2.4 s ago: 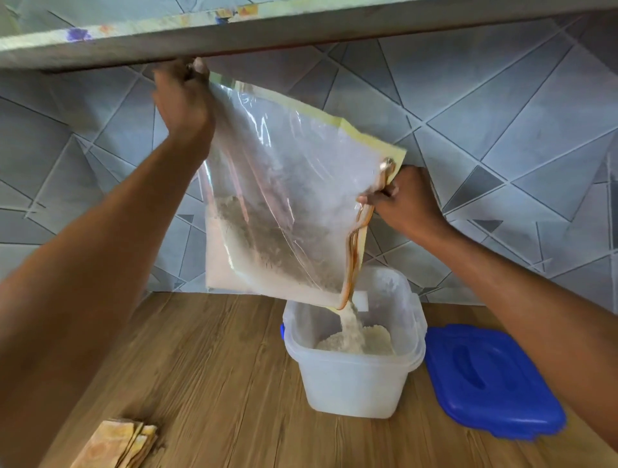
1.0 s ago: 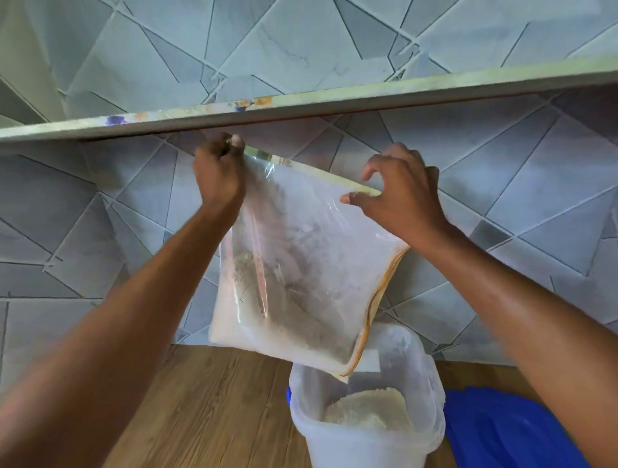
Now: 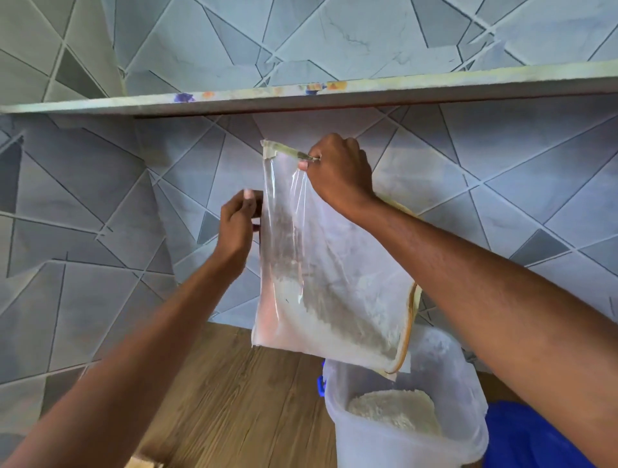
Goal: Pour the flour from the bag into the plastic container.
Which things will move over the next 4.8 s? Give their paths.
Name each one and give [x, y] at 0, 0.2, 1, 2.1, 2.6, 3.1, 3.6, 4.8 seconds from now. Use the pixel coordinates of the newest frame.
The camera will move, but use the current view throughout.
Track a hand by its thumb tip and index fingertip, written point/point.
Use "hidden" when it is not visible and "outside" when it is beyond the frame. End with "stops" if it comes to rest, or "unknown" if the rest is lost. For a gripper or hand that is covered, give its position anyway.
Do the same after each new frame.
clear zippered flour bag with printed back: [330, 270] [332, 272] [362, 279] [395, 283] [404, 277] [408, 277] [413, 268] [432, 275]
left hand: [252, 193]/[271, 205] [258, 304]/[267, 307] [263, 341]/[264, 341] [268, 303]/[275, 293] [275, 291]/[283, 280] [276, 288]/[283, 276] [275, 278]/[283, 269] [284, 263]/[296, 254]
right hand: [301, 159]/[313, 165] [308, 165]/[319, 173] [355, 161]/[368, 166] [411, 174]/[427, 198] [428, 177]/[444, 198] [434, 188]/[456, 211] [445, 177]/[464, 201] [478, 191]/[489, 203]

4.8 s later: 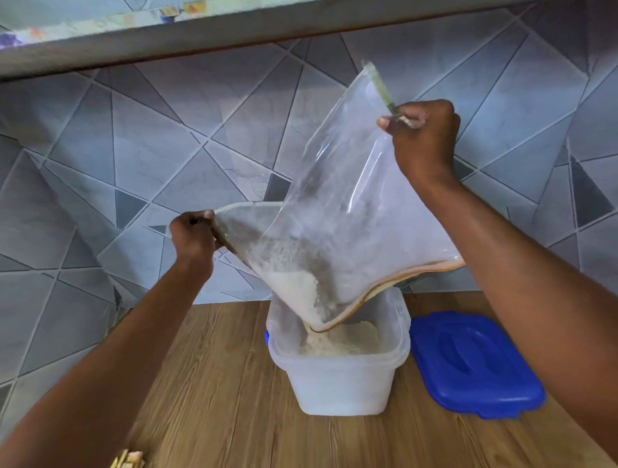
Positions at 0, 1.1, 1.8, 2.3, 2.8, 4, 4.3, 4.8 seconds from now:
clear zippered flour bag with printed back: [348, 212] [351, 216] [351, 210] [347, 212] [350, 216] [343, 224] [338, 221] [341, 215]
left hand: [205, 228]/[214, 216] [202, 207]/[212, 200] [197, 201]/[207, 193] [194, 188]/[203, 180] [202, 173]/[209, 171] [269, 204]/[255, 179] [280, 215]/[278, 193] [274, 236]/[255, 197]
right hand: [374, 120]/[388, 132] [392, 125]/[413, 143] [405, 120]/[424, 140] [390, 121]/[415, 135] [389, 126]/[416, 133] [343, 130]/[371, 137] [337, 124]/[363, 130] [348, 114]/[370, 121]

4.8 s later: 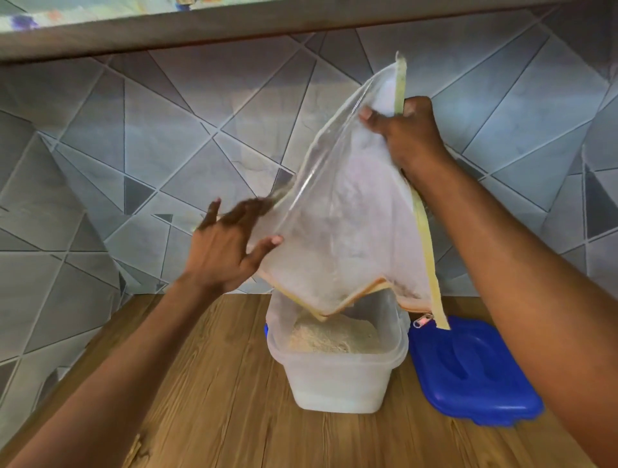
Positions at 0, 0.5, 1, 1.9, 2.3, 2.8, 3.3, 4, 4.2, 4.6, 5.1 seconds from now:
clear zippered flour bag with printed back: [346, 212] [334, 211] [348, 214] [358, 221] [346, 222] [349, 223] [353, 204] [317, 207] [300, 195] [286, 200] [226, 210]
left hand: [278, 230]/[261, 190] [270, 215]/[233, 170] [274, 228]/[257, 195] [285, 234]/[272, 202] [228, 209]/[220, 196] [212, 220]/[217, 229] [212, 195]/[211, 203] [267, 172]/[238, 148] [260, 153]/[246, 167] [232, 143]/[229, 159] [142, 164]/[145, 180]
right hand: [359, 110]/[380, 118] [358, 106]/[374, 116] [364, 104]/[379, 115] [387, 112]/[390, 126] [387, 110]/[389, 123] [396, 113]/[406, 124] [416, 127]/[443, 141] [312, 123]/[353, 117] [299, 114]/[330, 110] [345, 211]/[353, 215] [287, 223]/[298, 214]

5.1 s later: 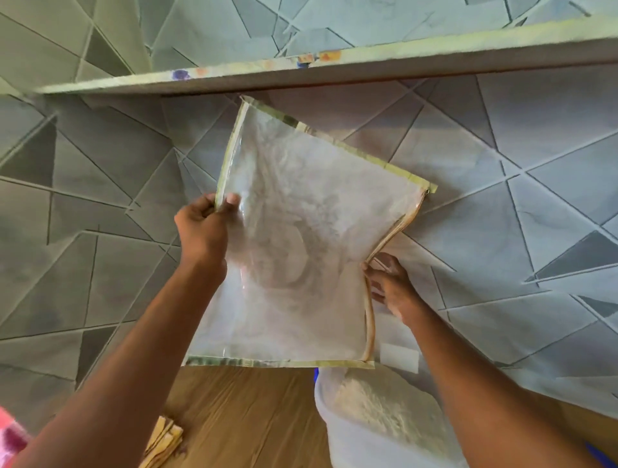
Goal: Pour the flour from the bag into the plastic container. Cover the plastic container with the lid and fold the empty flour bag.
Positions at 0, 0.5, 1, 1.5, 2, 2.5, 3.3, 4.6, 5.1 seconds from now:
clear zippered flour bag with printed back: [299, 246] [228, 287] [233, 336] [235, 365] [230, 366] stops
blue plastic lid: [601, 456] [601, 456] [601, 456] [601, 456] [601, 456] [601, 456] [601, 456] outside [606, 446]
left hand: [236, 195]/[235, 210] [150, 271]/[148, 281] [174, 360]/[168, 368] [180, 377]/[172, 379] [211, 340]/[213, 332] [338, 366]/[324, 342] [345, 379]/[336, 349] outside [489, 412]/[499, 398]
right hand: [356, 267]/[370, 257] [287, 265]/[289, 258] [262, 295]/[267, 288] [251, 317]/[258, 311] [249, 305]/[255, 303] [428, 374]/[424, 369] outside outside outside

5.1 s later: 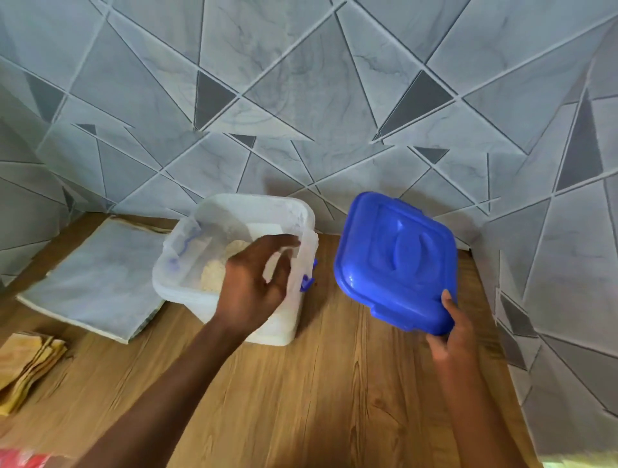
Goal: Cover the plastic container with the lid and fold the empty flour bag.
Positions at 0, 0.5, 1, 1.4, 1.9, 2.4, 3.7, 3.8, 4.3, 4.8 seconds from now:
translucent white plastic container: [237, 268] [237, 268] [237, 268] [237, 268] [237, 268] [237, 268] [237, 268] [237, 268] [237, 268] [245, 321]
blue plastic lid: [398, 262] [286, 229] [261, 236] [261, 246] [259, 247] [262, 250] [265, 251] [267, 252] stops
left hand: [283, 253]/[293, 240] [165, 244]/[177, 269] [148, 252]/[155, 243] [152, 259]/[150, 251] [169, 236]/[158, 238] [183, 229]/[171, 224] [190, 234]/[198, 243] [190, 237]/[196, 246] [188, 226]/[172, 235] [184, 241]/[161, 211]
right hand: [441, 292]/[437, 283] [324, 211]/[327, 209] [272, 190]/[288, 194] [263, 190]/[280, 200] [274, 205]/[303, 219] [287, 237]/[296, 254] [274, 228]/[300, 241] [274, 230]/[296, 245] [273, 229]/[298, 236] [255, 248]/[304, 221]

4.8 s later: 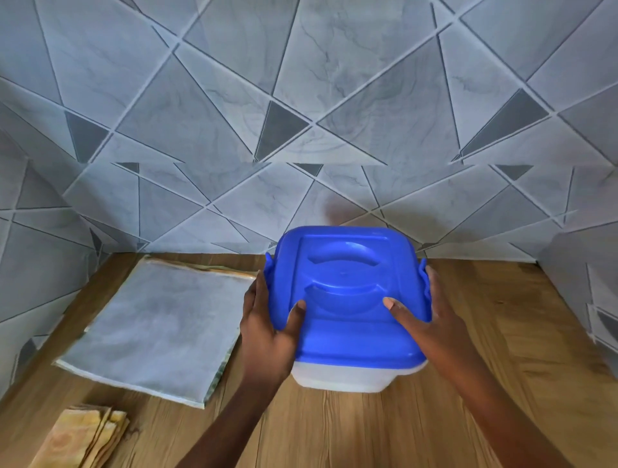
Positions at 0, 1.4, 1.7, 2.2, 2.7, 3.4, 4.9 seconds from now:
clear zippered flour bag with printed back: [159, 328] [159, 328] [159, 328] [159, 328] [159, 328] [164, 332] [199, 354]
translucent white plastic container: [348, 374] [382, 296] stops
blue plastic lid: [346, 290] [376, 235] stops
left hand: [301, 297]/[265, 263] [259, 314]/[257, 297] [205, 341]/[206, 326] [131, 361]/[130, 349] [105, 329]/[99, 316] [110, 299]/[95, 296] [175, 335]/[160, 329]
right hand: [384, 298]/[422, 261] [327, 335]/[334, 335] [271, 343]/[271, 341] [225, 342]/[228, 340] [224, 335]/[228, 330] [228, 336]/[231, 328] [236, 349]/[247, 330]

